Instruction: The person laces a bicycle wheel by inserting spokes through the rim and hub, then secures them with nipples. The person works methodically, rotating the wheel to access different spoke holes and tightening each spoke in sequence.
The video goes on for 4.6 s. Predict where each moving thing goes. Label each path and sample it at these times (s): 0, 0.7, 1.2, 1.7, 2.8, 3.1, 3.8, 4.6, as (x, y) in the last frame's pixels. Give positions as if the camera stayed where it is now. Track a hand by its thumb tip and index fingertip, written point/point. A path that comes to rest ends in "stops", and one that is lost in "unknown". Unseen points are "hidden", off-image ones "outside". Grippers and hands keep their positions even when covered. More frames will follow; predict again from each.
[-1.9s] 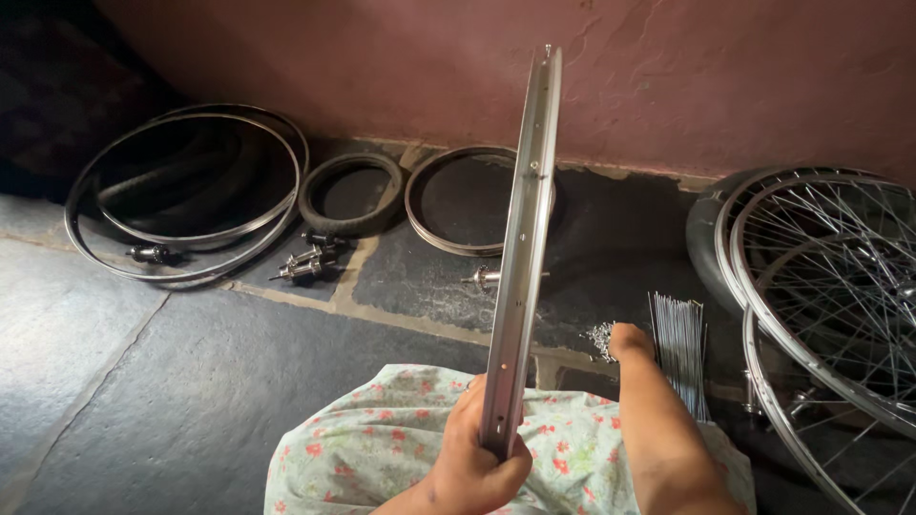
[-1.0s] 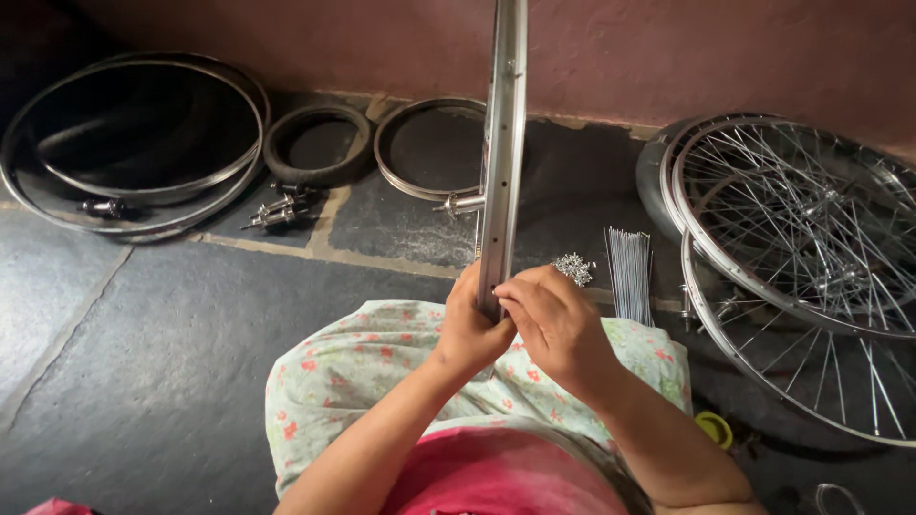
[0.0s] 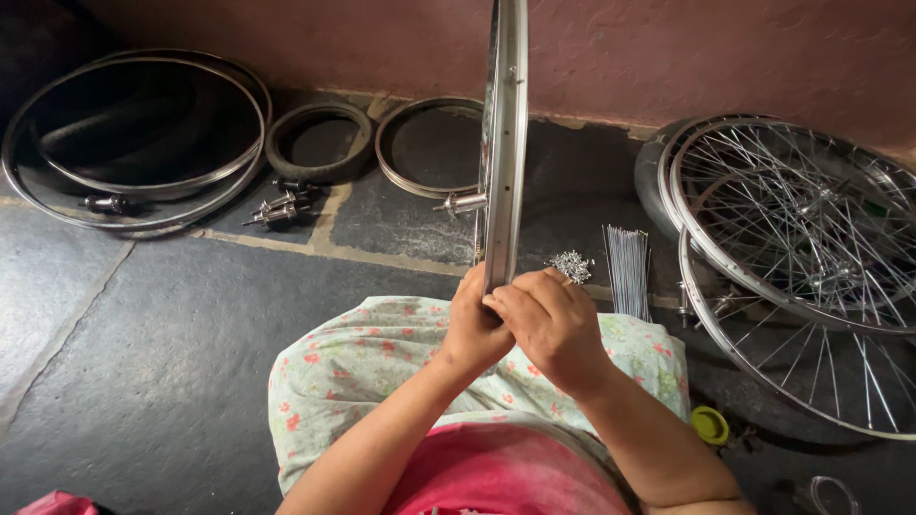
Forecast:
partly laced silver bicycle wheel: (502, 175) (501, 177) (503, 176) (502, 175) (478, 176) (489, 171) (502, 145) (498, 164)
small silver spoke nipple: (496, 296) (493, 302) hidden hidden (455, 307) (462, 308) hidden hidden
left hand: (517, 297)/(509, 280) (517, 311)/(513, 290) (516, 306)/(511, 287) (510, 307)/(508, 283) (474, 315)/(487, 281) (476, 319)/(478, 302) (480, 278)/(469, 263) (499, 283)/(477, 270)
right hand: (494, 304)/(497, 291) (490, 313)/(495, 289) (489, 309)/(490, 297) (481, 309)/(493, 297) (503, 225)/(513, 225) (496, 218)/(505, 228) (494, 257)/(483, 253) (505, 239)/(500, 245)

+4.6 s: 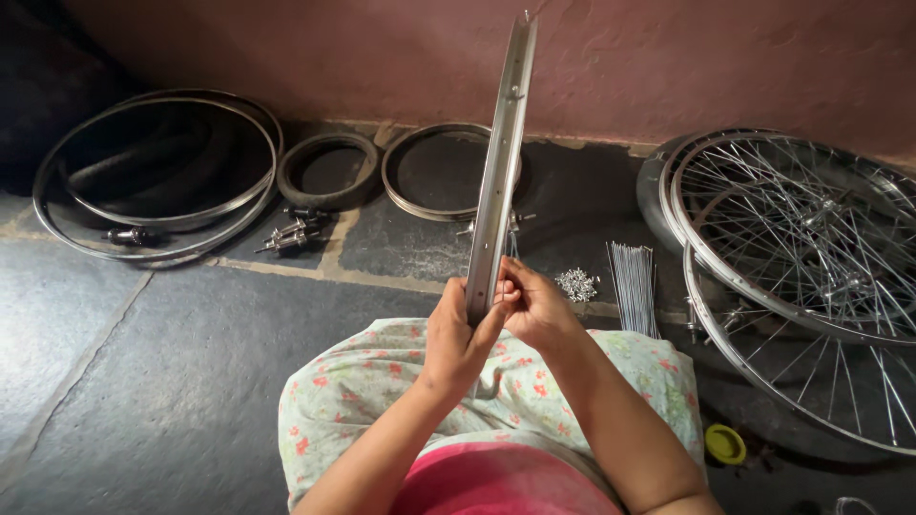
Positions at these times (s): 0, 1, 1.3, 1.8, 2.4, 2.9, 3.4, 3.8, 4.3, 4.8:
partly laced silver bicycle wheel: (499, 186) (510, 187) (509, 188) (506, 190) (499, 190) (488, 201) (491, 199) (499, 195) (497, 198) (507, 192)
small silver spoke nipple: hidden hidden hidden hidden hidden hidden hidden (549, 281) (503, 305) (508, 309)
left hand: (504, 303)/(482, 290) (507, 312)/(489, 293) (502, 313)/(487, 293) (506, 320)/(492, 285) (489, 347)/(495, 311) (492, 356)/(495, 326) (497, 353)/(496, 319) (512, 334)/(509, 302) (519, 318)/(516, 291) (527, 318)/(521, 288)
right hand: (509, 258)/(505, 265) (512, 251)/(504, 255) (514, 255)/(509, 260) (504, 268)/(496, 268) (568, 303)/(576, 286) (573, 309)/(575, 296) (570, 269)/(571, 266) (554, 287)/(554, 277) (511, 307)/(516, 290) (517, 310)/(521, 296)

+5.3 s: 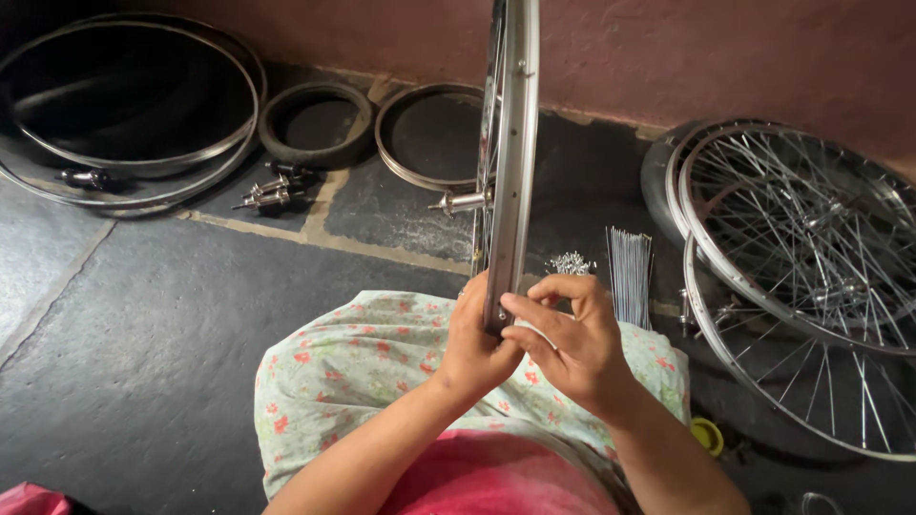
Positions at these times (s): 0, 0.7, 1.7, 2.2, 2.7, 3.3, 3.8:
partly laced silver bicycle wheel: (511, 175) (533, 201) (524, 204) (521, 206) (501, 203) (457, 202) (470, 157)
small silver spoke nipple: (502, 315) (512, 344) hidden hidden (484, 351) (449, 358) hidden
left hand: (521, 320)/(519, 280) (531, 349)/(524, 311) (521, 348)/(517, 303) (522, 351)/(518, 310) (504, 357)/(500, 319) (468, 364)/(475, 337) (473, 244)/(460, 207)
right hand: (508, 329)/(510, 300) (501, 353)/(515, 334) (509, 364)/(509, 337) (498, 353)/(503, 335) (483, 365)/(500, 349) (471, 224)/(483, 236) (481, 269)/(477, 264)

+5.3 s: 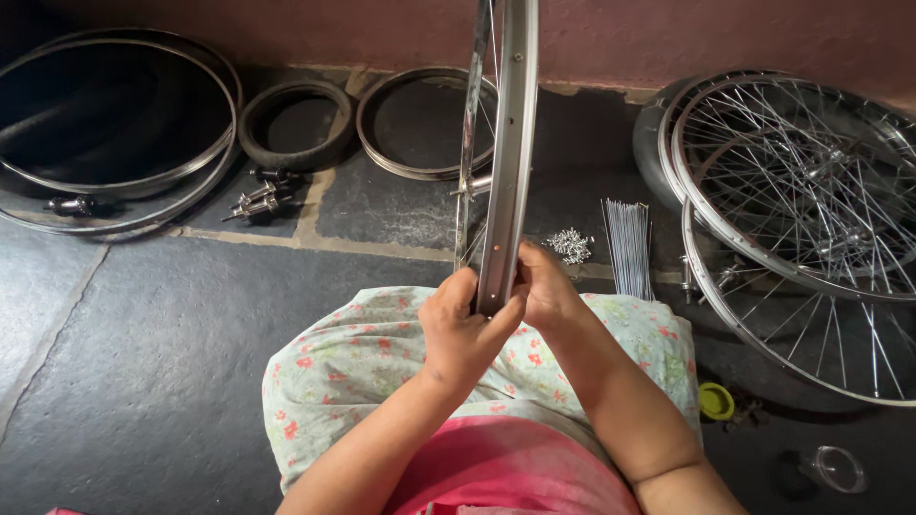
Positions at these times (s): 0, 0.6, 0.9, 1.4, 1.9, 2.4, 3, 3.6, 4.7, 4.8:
partly laced silver bicycle wheel: (510, 164) (514, 171) (497, 169) (476, 169) (481, 170) (484, 175) (469, 196) (448, 207) (510, 185) (509, 185)
left hand: (517, 289)/(484, 300) (520, 304)/(492, 304) (517, 295)/(487, 293) (516, 298)/(492, 282) (507, 297)/(487, 295) (512, 314)/(492, 289) (492, 347)/(492, 293) (488, 373)/(491, 333) (526, 317)/(518, 273) (525, 315)/(518, 274)
right hand: (511, 237)/(502, 243) (504, 256)/(502, 267) (507, 255)/(498, 257) (498, 241)/(487, 243) (493, 237)/(485, 239) (499, 258)/(491, 261) (589, 238)/(587, 231) (549, 274)/(553, 278) (525, 312)/(527, 300) (520, 313)/(521, 300)

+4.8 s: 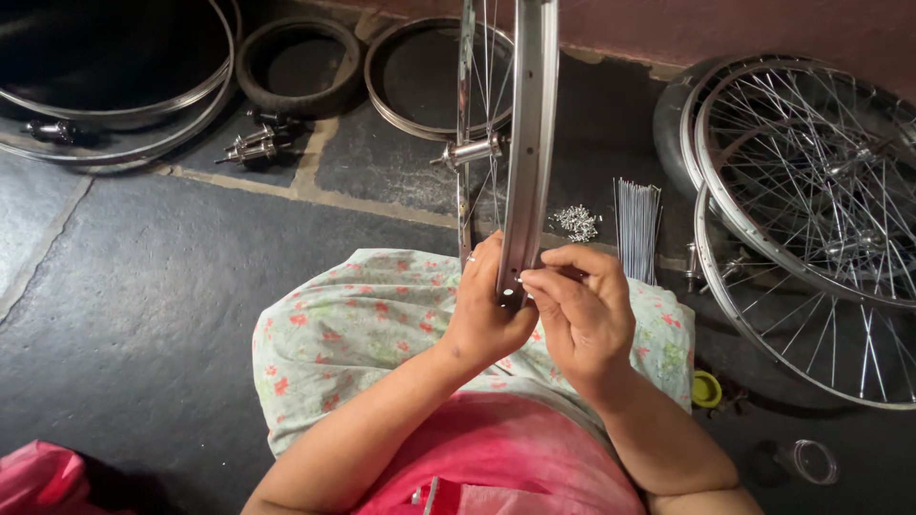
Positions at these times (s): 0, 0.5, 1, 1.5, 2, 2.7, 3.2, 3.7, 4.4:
partly laced silver bicycle wheel: (525, 152) (522, 152) (527, 153) (528, 153) (528, 154) (521, 155) (504, 155) (503, 153) (446, 146)
small silver spoke nipple: (525, 288) (526, 286) (514, 294) hidden hidden hidden (496, 295) (491, 302) (448, 294)
left hand: (527, 289)/(525, 246) (527, 289)/(519, 241) (538, 289)/(531, 254) (533, 291)/(525, 250) (531, 293)/(526, 256) (526, 297)/(517, 250) (522, 294)/(517, 260) (517, 300)/(512, 260) (466, 295)/(475, 254)
right hand: (526, 286)/(529, 273) (530, 284)/(533, 271) (519, 296)/(527, 286) (521, 302)/(514, 286) (510, 302)/(515, 288) (510, 311)/(507, 295) (494, 302)/(503, 290) (491, 308)/(497, 293) (503, 180)/(503, 177)

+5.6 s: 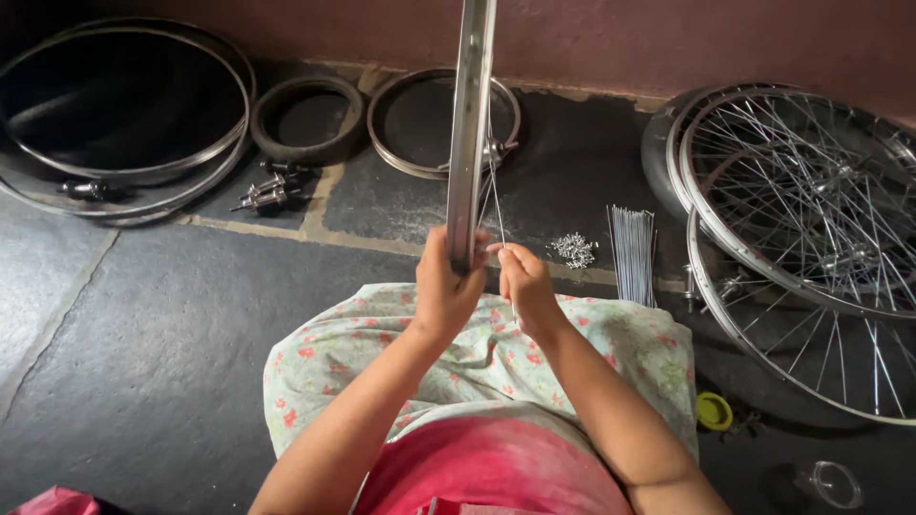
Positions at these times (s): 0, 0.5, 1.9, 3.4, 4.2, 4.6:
partly laced silver bicycle wheel: (468, 143) (492, 162) (470, 172) (483, 182) (391, 195) (366, 186)
left hand: (476, 258)/(467, 238) (497, 283)/(484, 251) (485, 301)/(469, 284) (495, 320)/(486, 290) (433, 328)/(428, 284) (423, 321)/(412, 274)
right hand: (504, 251)/(488, 252) (502, 236)/(506, 257) (458, 290)/(460, 269) (462, 277)/(460, 246) (569, 257)/(564, 251) (550, 259)/(547, 261)

